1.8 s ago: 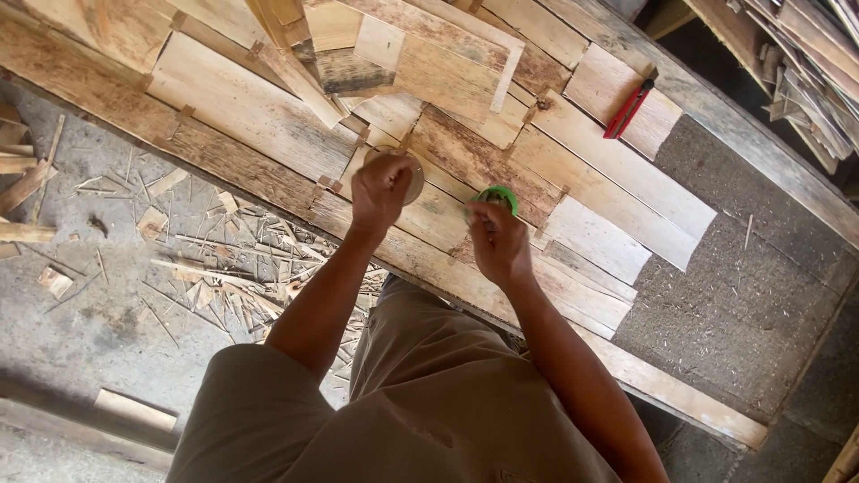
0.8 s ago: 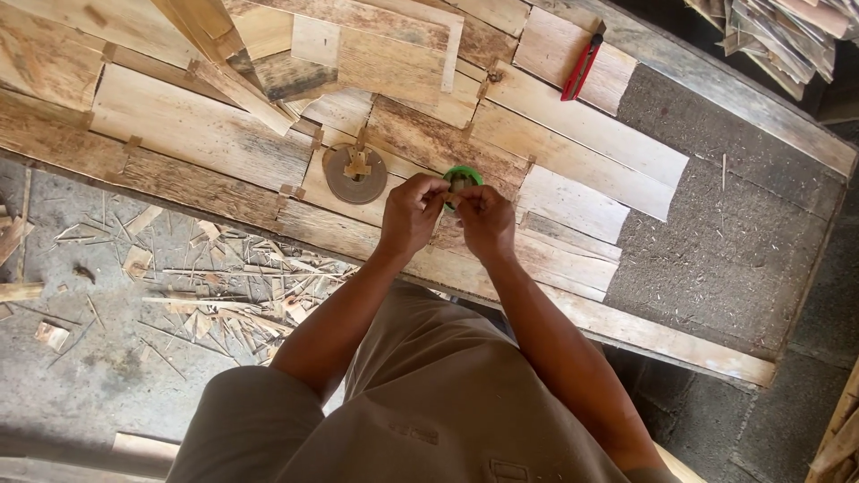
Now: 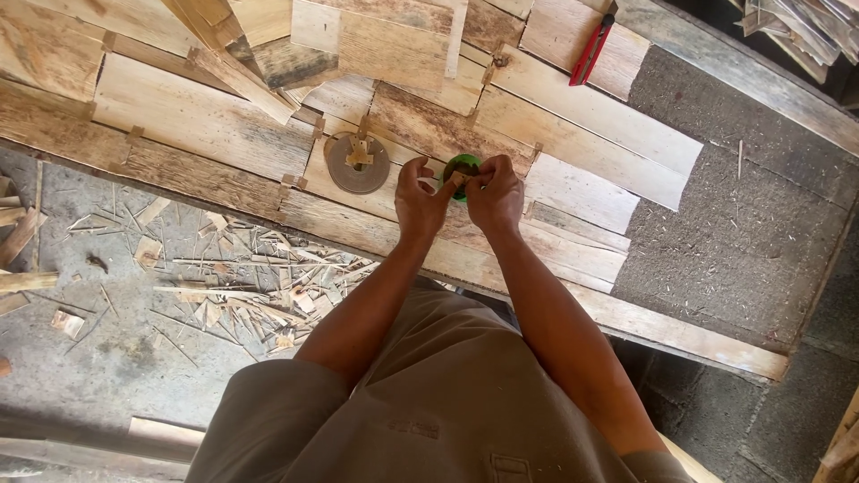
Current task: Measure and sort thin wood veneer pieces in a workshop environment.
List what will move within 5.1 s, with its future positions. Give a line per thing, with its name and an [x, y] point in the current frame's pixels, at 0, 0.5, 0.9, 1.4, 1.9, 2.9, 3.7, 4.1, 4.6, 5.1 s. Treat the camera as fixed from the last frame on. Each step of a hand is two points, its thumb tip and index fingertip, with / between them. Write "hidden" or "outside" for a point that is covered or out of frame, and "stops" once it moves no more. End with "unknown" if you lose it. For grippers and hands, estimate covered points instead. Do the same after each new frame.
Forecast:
small brown paper tape strip: [460, 178] [465, 181] [473, 181] [467, 184] [468, 180] [476, 159] [531, 62] [515, 56] [509, 53] [509, 43]
left hand: [459, 180]/[426, 159] [463, 175]/[423, 162] [451, 169]/[420, 158] [461, 183]/[439, 151] [458, 177]/[451, 146] [470, 155]/[452, 125] [483, 90]/[496, 63] [487, 80]/[501, 57] [486, 80]/[504, 51] [493, 69]/[512, 23]
right hand: [480, 180]/[484, 172] [475, 184]/[486, 177] [484, 183]/[501, 180] [482, 184]/[495, 177] [483, 184]/[497, 174] [484, 158]/[479, 162] [544, 52]/[543, 55] [527, 54]/[526, 51] [513, 45]/[517, 48] [511, 46]/[514, 46]

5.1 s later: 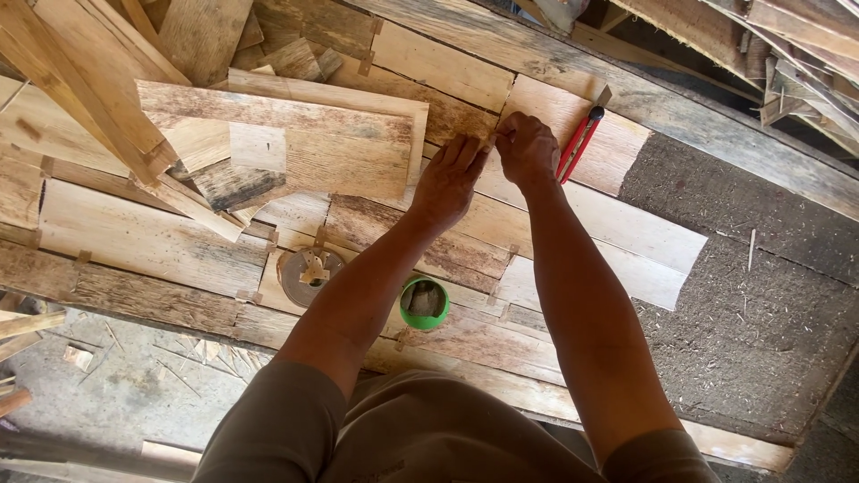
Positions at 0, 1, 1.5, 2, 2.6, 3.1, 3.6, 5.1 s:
left hand: [469, 177]/[489, 134] [465, 176]/[485, 136] [468, 186]/[483, 144] [463, 181]/[476, 153] [460, 182]/[478, 161] [464, 160]/[482, 120] [461, 164]/[480, 132] [447, 173]/[455, 139]
right hand: [497, 137]/[502, 135] [485, 133]/[510, 138] [487, 130]/[509, 132] [485, 133]/[507, 138] [484, 132]/[510, 138] [490, 130]/[512, 131] [484, 152]/[510, 130] [474, 177]/[506, 131]

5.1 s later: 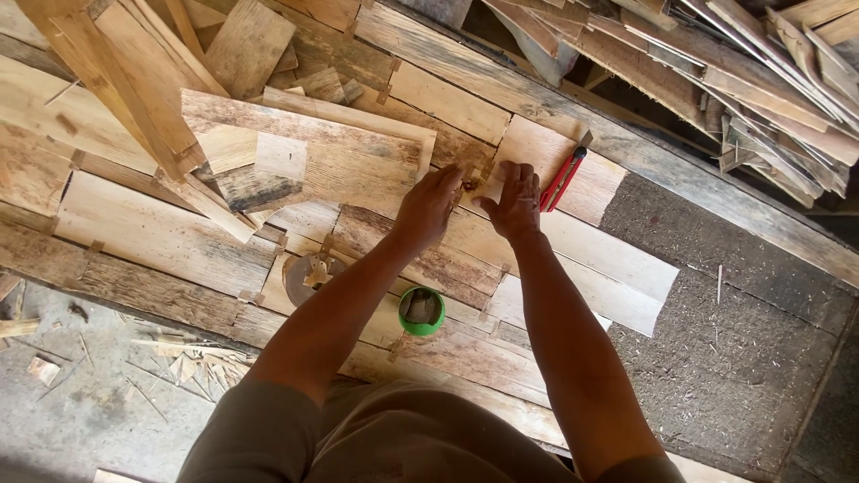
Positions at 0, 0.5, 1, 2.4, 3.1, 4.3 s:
small brown paper tape strip: hidden hidden hidden [317, 271] [419, 339] [430, 297]
left hand: [451, 196]/[460, 165] [294, 319]/[291, 311] [306, 291]/[303, 292] [302, 266]/[313, 270] [410, 354]/[415, 347] [429, 296]/[410, 281]
right hand: [473, 203]/[503, 164] [499, 243]/[515, 222] [493, 337]/[503, 324] [468, 336]/[473, 324] [434, 338]/[431, 331] [443, 298]/[463, 282]

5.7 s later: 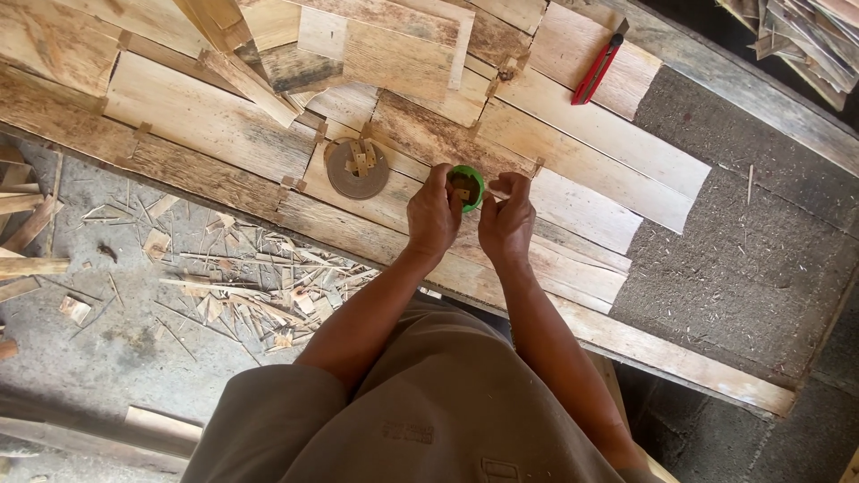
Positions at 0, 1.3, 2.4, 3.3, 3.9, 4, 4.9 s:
small brown paper tape strip: [463, 195] [488, 151] [536, 27] [533, 18] [532, 16] stops
left hand: [458, 187]/[450, 164] [485, 149]/[471, 126] [530, 69]/[526, 34] [528, 62]/[531, 35] [523, 60]/[530, 34] stops
right hand: [487, 194]/[502, 178] [501, 153]/[497, 158] [544, 24]/[543, 24] [539, 8]/[539, 13] [531, 14]/[550, 9] [531, 13]/[550, 12] [521, 16]/[547, 17]

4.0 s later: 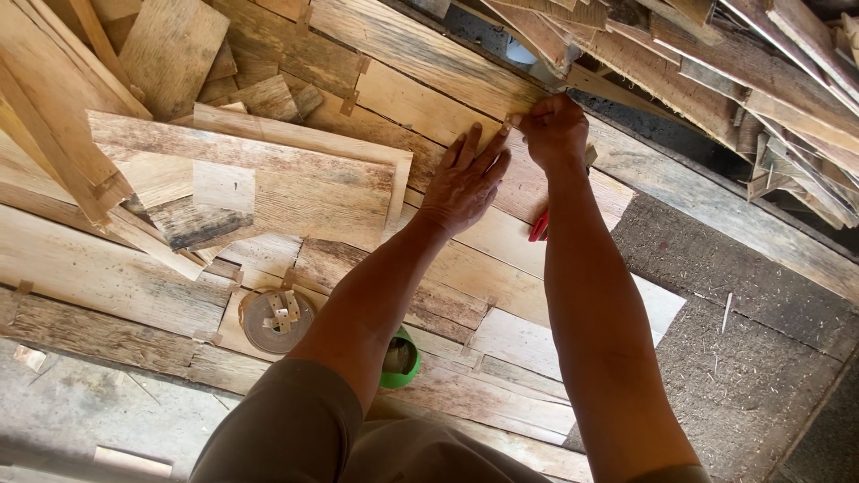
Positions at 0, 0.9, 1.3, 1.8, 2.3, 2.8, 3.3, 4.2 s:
left hand: [497, 181]/[505, 150] [495, 180]/[503, 148] [495, 178]/[499, 146] [498, 178]/[500, 145] [501, 176]/[494, 139] [497, 177]/[492, 138] stops

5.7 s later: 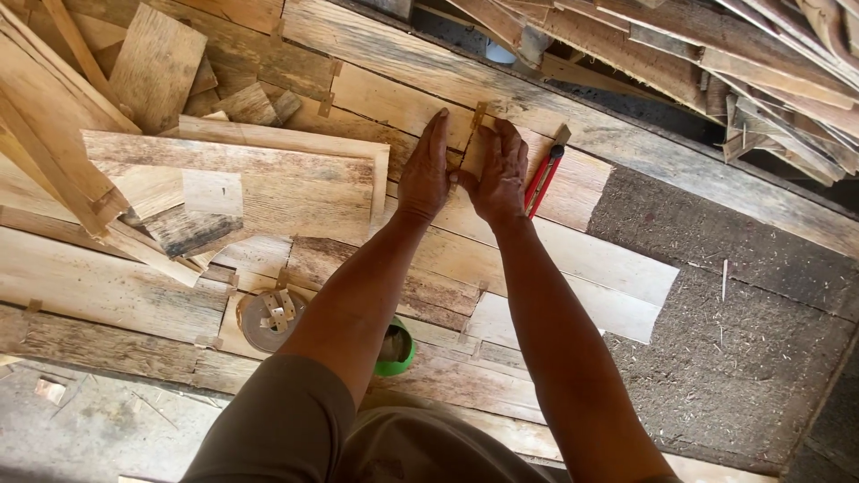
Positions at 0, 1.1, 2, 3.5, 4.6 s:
pale wide veneer sheet: [349, 146] [349, 146] [350, 160] [556, 342] [635, 209]
patched veneer sheet with speckled edge: [263, 186] [263, 186] [239, 173] [243, 189] [243, 189]
left hand: [448, 160]/[441, 109] [331, 214]/[332, 196] [263, 232]/[262, 213] [462, 322]/[468, 306] [530, 193]/[553, 165]
right hand: [447, 179]/[484, 125] [412, 188]/[410, 171] [420, 223]/[418, 222] [608, 376]/[641, 336] [671, 249]/[681, 241]

